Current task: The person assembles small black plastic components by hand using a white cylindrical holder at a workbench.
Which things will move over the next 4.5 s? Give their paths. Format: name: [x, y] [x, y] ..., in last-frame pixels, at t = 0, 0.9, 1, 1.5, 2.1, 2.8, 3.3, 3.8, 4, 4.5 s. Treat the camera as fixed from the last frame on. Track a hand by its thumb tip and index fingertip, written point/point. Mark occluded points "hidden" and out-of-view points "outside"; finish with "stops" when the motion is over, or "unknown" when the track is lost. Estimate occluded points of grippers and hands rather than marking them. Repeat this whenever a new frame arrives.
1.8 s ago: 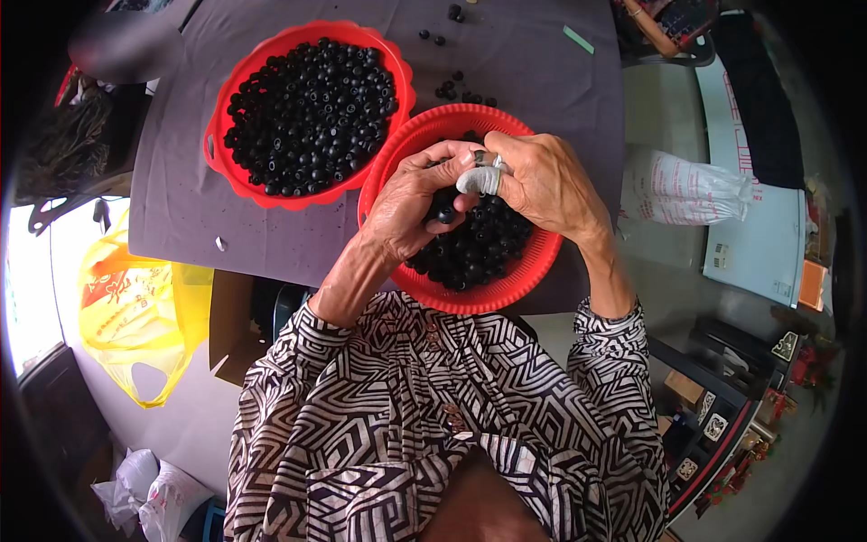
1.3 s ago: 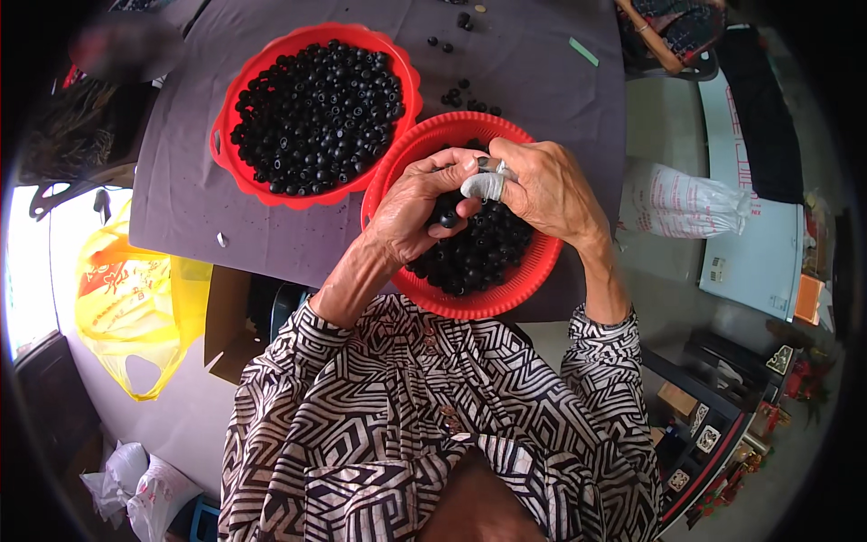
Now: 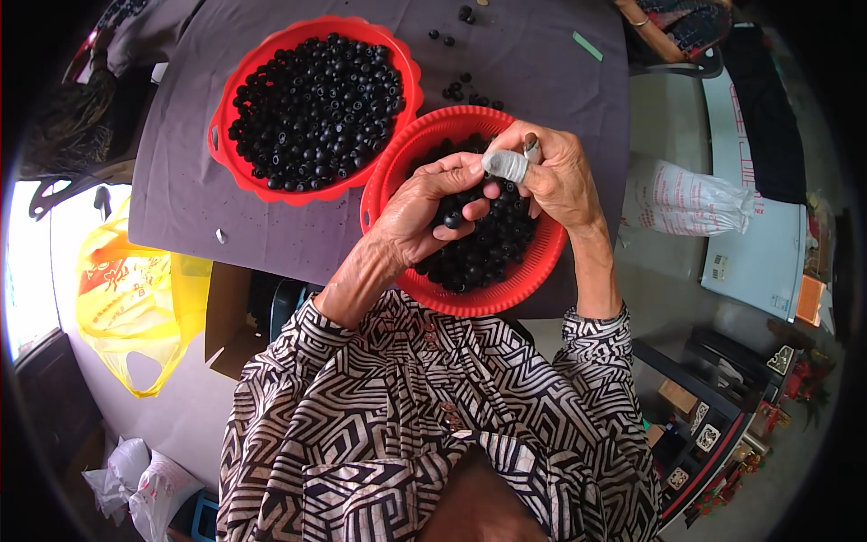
small knife with taped blade: [530, 145] [473, 199] [467, 200] [497, 183] [523, 158] [501, 156] [495, 160] [501, 157] [500, 157] [493, 159]
handful of black olives: [454, 210] [444, 178] [444, 179] [445, 188] [450, 201] stops
left hand: [474, 160]/[484, 171] [440, 135]/[474, 148] [440, 138]/[472, 149] [443, 141]/[468, 152] [464, 152]/[486, 158] [462, 150]/[488, 158] [463, 152]/[487, 161] [459, 150]/[482, 163] stops
right hand: [490, 165]/[487, 156] [459, 208]/[464, 184] [456, 205]/[464, 185] [471, 186]/[472, 167] [483, 176]/[507, 155] [475, 175]/[509, 163] [480, 169]/[505, 162] [482, 168]/[507, 158] [480, 169]/[508, 159] [471, 174]/[504, 162]

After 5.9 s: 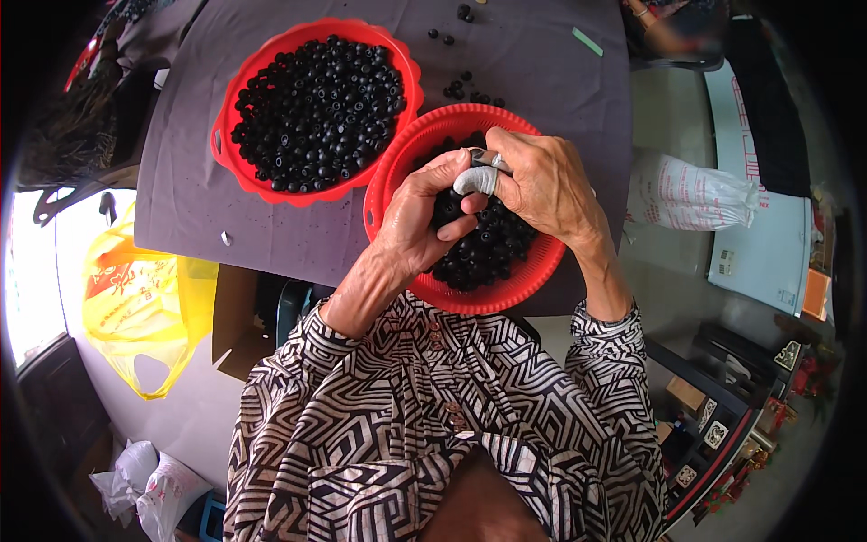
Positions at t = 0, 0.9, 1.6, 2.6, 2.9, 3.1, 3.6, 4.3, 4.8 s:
small knife with taped blade: [493, 160] [524, 149] [506, 157] [503, 155] [497, 160] [508, 160] [542, 164] [504, 152] [512, 150]
handful of black olives: [448, 206] [451, 206] [451, 205] [451, 206] [452, 204] [452, 199] [450, 182] [445, 191] [444, 196]
left hand: [459, 151]/[483, 161] [465, 161]/[481, 171] [469, 153]/[497, 160] [465, 151]/[486, 161] [464, 149]/[483, 160] [463, 145]/[482, 159] [438, 129]/[487, 141] [450, 140]/[476, 153] [458, 147]/[480, 154]
right hand: [477, 170]/[504, 159] [488, 163]/[486, 164] [473, 181]/[509, 162] [487, 164]/[510, 157] [480, 171]/[509, 163] [496, 164]/[488, 141] [510, 164]/[510, 135] [486, 160]/[475, 142] [484, 166]/[512, 155]

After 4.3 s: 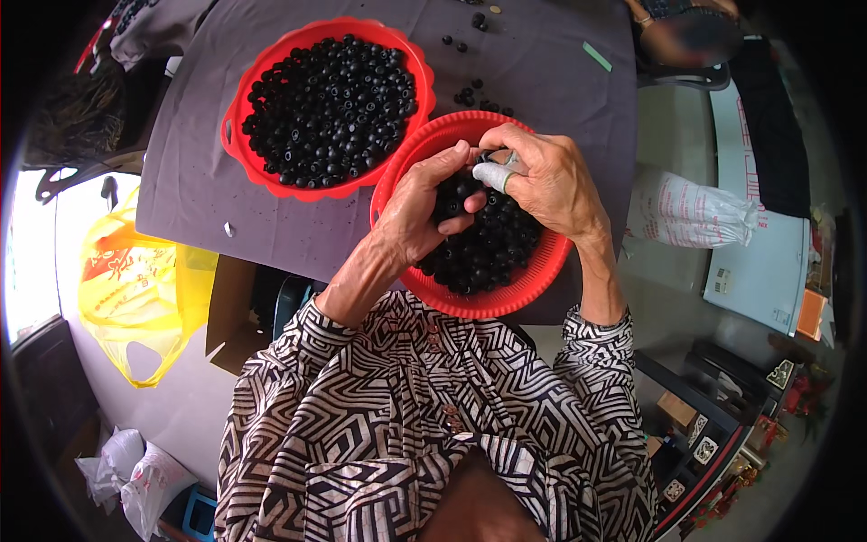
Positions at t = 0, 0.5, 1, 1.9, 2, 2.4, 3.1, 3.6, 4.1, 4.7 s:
small knife with taped blade: [512, 160] [521, 159] [510, 160] [502, 160] [500, 160] [500, 162] [507, 161] [499, 162] [500, 162] [544, 170]
left hand: [461, 145]/[485, 160] [468, 153]/[489, 160] [473, 152]/[492, 152] [472, 148]/[493, 153] [471, 148]/[493, 152] [471, 149]/[493, 155] [471, 150]/[492, 154] [469, 148]/[491, 153] [468, 149]/[490, 153] [449, 132]/[487, 149]
right hand: [495, 167]/[485, 149] [493, 172]/[520, 164] [482, 178]/[517, 165] [484, 167]/[510, 161] [487, 165]/[509, 160] [488, 169]/[506, 162] [475, 173]/[514, 161] [481, 169]/[507, 161] [473, 173]/[504, 162] [529, 170]/[525, 144]

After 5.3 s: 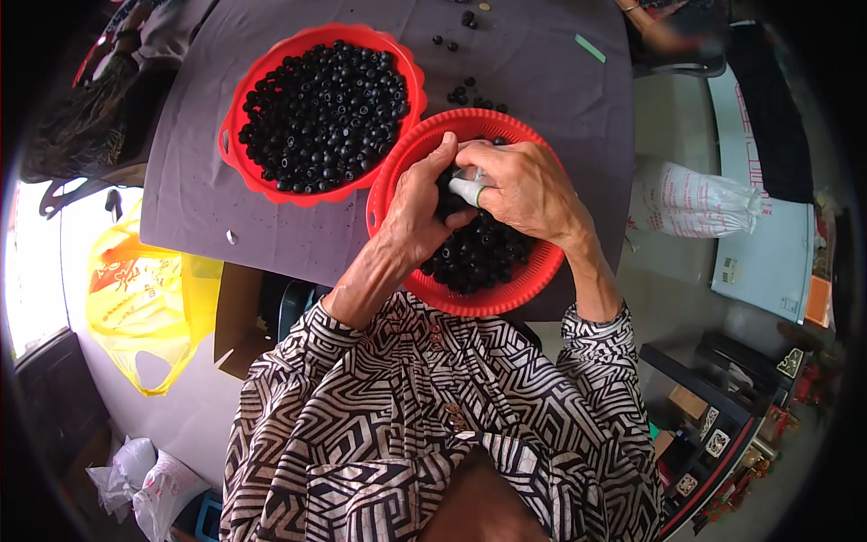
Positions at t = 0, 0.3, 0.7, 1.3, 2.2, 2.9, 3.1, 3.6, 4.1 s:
small knife with taped blade: [478, 176] [500, 163] [528, 152] [528, 159] [502, 156] [504, 154] [504, 155] [498, 160] [495, 161]
left hand: [444, 135]/[481, 151] [453, 137]/[471, 155] [455, 134]/[479, 141] [458, 138]/[480, 140] [466, 146]/[480, 147] stops
right hand: [480, 185]/[467, 164] [489, 165]/[478, 139] [487, 157]/[476, 131] [487, 152]/[488, 128] [468, 172]/[511, 162] [469, 175]/[508, 153] [471, 175]/[507, 153] [467, 176]/[505, 158] [469, 175]/[505, 162]

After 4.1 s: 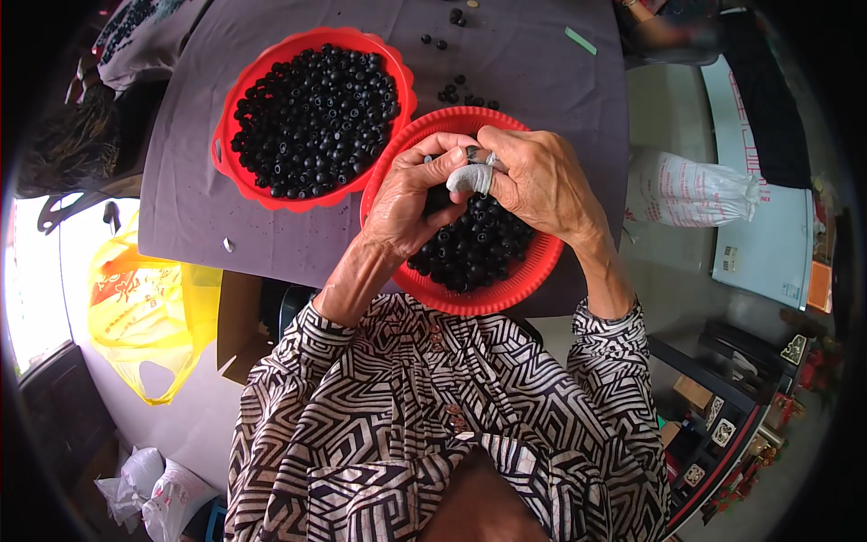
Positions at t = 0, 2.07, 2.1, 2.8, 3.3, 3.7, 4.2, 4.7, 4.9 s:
right hand: [463, 172]/[498, 158] [471, 170]/[480, 157] [469, 170]/[480, 156] [454, 172]/[490, 142] [459, 168]/[496, 148] [459, 164]/[493, 150] [451, 179]/[499, 151] [453, 170]/[492, 151] [454, 168]/[490, 154]

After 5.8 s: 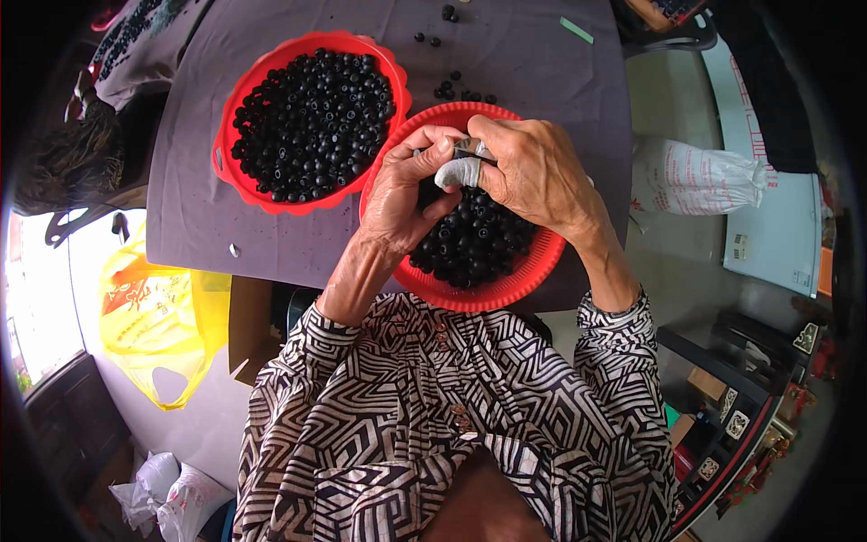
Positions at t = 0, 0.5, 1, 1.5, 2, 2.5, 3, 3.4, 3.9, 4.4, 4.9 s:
small knife with taped blade: [475, 148] [491, 149] [481, 165] [507, 145] [483, 145] [492, 145] [534, 155] [464, 181] [503, 157] [525, 138] [495, 143]
handful of black olives: [429, 191] [431, 187] [438, 191] [434, 189] [431, 193] [434, 187] [429, 165] [428, 164] [440, 187] [434, 184] [432, 178]
left hand: [442, 137]/[459, 139] [435, 134]/[456, 139] [462, 152]/[471, 149] [444, 139]/[464, 140] [447, 139]/[463, 141] [447, 134]/[465, 137] [408, 118]/[448, 123] [409, 118]/[443, 118] [445, 132]/[463, 142] [456, 140]/[468, 135] [463, 147]/[467, 136]
right hand: [450, 171]/[489, 148] [461, 158]/[470, 131] [490, 165]/[463, 140] [469, 158]/[482, 130] [456, 167]/[485, 144] [469, 153]/[479, 135] [500, 161]/[503, 131] [475, 177]/[452, 149] [471, 154]/[465, 126] [477, 148]/[486, 126] [457, 181]/[497, 140]

